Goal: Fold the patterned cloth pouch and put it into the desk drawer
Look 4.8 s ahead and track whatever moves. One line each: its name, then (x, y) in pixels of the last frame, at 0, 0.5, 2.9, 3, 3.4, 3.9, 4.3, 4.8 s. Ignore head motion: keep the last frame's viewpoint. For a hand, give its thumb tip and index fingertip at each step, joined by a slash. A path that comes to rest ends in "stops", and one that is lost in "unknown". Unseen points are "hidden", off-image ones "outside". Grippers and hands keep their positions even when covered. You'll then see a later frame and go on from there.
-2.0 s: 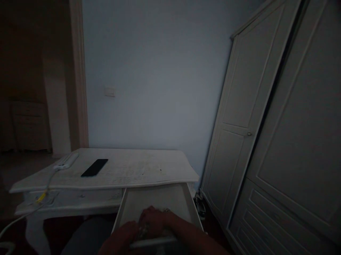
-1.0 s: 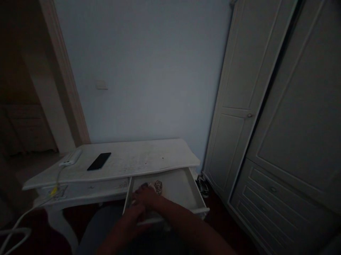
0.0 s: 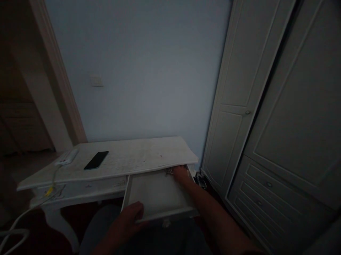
beige patterned cloth: (175, 172) (181, 190) (177, 180) (177, 185) (153, 201) (167, 189) (177, 181) (135, 191)
left hand: (144, 222)/(138, 220) (145, 221)/(140, 220) (146, 221)/(141, 219) (146, 221)/(141, 219) (145, 222)/(142, 217) (145, 220)/(140, 219) (147, 221)/(142, 217) (148, 221)/(146, 214)
right hand: (175, 170)/(172, 168) (177, 190)/(176, 179) (172, 176)/(172, 169) (174, 187)/(172, 174) (150, 212)/(140, 201) unknown

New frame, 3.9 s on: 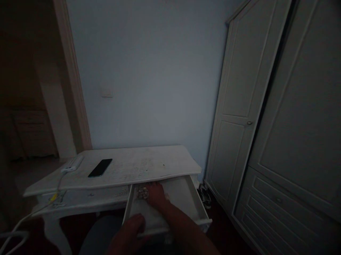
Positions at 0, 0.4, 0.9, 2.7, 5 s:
beige patterned cloth: (169, 201) (179, 192) (136, 201) (140, 244) (204, 198)
left hand: (146, 235)/(141, 233) (147, 236)/(143, 231) (149, 236)/(147, 228) (111, 247)/(110, 225) (154, 239)/(155, 234)

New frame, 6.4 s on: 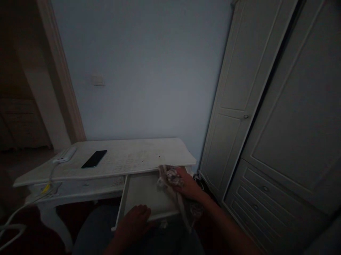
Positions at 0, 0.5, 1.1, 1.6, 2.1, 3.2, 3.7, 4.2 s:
beige patterned cloth: (175, 186) (163, 197) (168, 198) (165, 197) (165, 198) (157, 200) (155, 191) (161, 191)
left hand: (151, 224)/(150, 215) (152, 224)/(153, 216) (161, 200)/(164, 191) (168, 199)/(167, 190) (162, 191)/(159, 191) (152, 189)/(154, 187) unknown
right hand: (178, 185)/(177, 170) (174, 210)/(161, 183) (189, 211)/(189, 208) (160, 185)/(159, 186) (165, 193)/(164, 187) (161, 202)/(157, 190) (160, 183)/(162, 168) (158, 181)/(157, 174)

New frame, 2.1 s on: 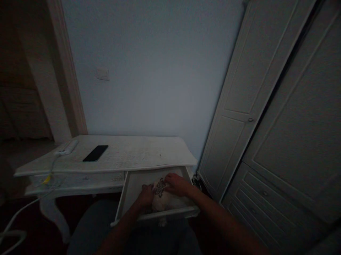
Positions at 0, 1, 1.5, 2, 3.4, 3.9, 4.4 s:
beige patterned cloth: (164, 196) (156, 197) (154, 188) (161, 189) (178, 188) (166, 193) (165, 195)
left hand: (161, 188)/(158, 188) (151, 186)/(154, 184) unknown
right hand: (165, 191)/(164, 185) (160, 199)/(156, 187) (160, 181)/(162, 166) (158, 178)/(158, 172) (172, 189)/(172, 180) (166, 206)/(163, 192) (165, 201)/(162, 186)

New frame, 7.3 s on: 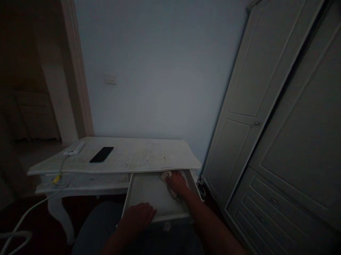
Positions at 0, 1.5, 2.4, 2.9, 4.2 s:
beige patterned cloth: (173, 182) (144, 196) (150, 204) (171, 195) (170, 183)
left hand: (153, 210)/(151, 216) (151, 226)/(150, 216) (150, 225)/(151, 214) (146, 224)/(145, 219) (151, 223)/(149, 215)
right hand: (167, 179)/(170, 174) (140, 204)/(139, 188) (149, 211)/(143, 204) (171, 199)/(169, 189) (169, 186)/(167, 179)

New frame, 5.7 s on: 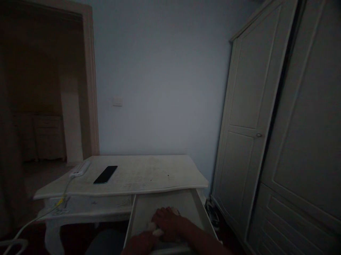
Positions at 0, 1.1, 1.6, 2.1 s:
beige patterned cloth: (161, 225) (162, 220) (175, 209) (149, 210)
left hand: (155, 254)/(156, 243) outside/(157, 242) outside/(155, 243) outside/(159, 241)
right hand: (160, 238)/(154, 221) (154, 238)/(146, 225) (169, 206)/(169, 195) (141, 217)/(144, 203)

